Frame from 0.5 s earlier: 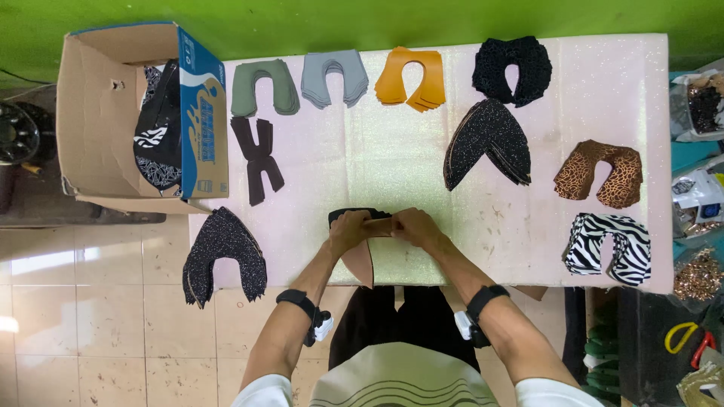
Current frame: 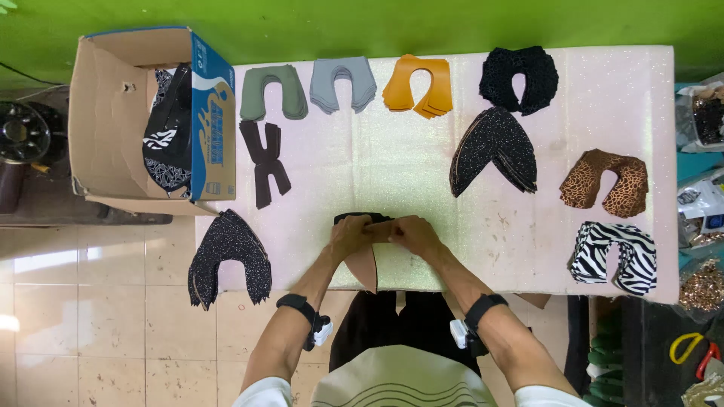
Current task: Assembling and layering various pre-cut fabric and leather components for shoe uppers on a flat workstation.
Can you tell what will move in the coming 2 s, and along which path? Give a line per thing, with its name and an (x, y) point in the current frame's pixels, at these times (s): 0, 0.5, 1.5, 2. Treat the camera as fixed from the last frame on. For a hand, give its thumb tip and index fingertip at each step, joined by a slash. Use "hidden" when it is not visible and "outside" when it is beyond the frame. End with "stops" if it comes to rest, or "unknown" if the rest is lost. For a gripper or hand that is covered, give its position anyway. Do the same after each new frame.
left hand: (376, 232)/(369, 226) (374, 236)/(368, 221) (366, 264)/(370, 246) (372, 263)/(371, 238)
right hand: (389, 241)/(397, 236) (382, 243)/(388, 237) (380, 259)/(376, 235) (399, 261)/(407, 224)

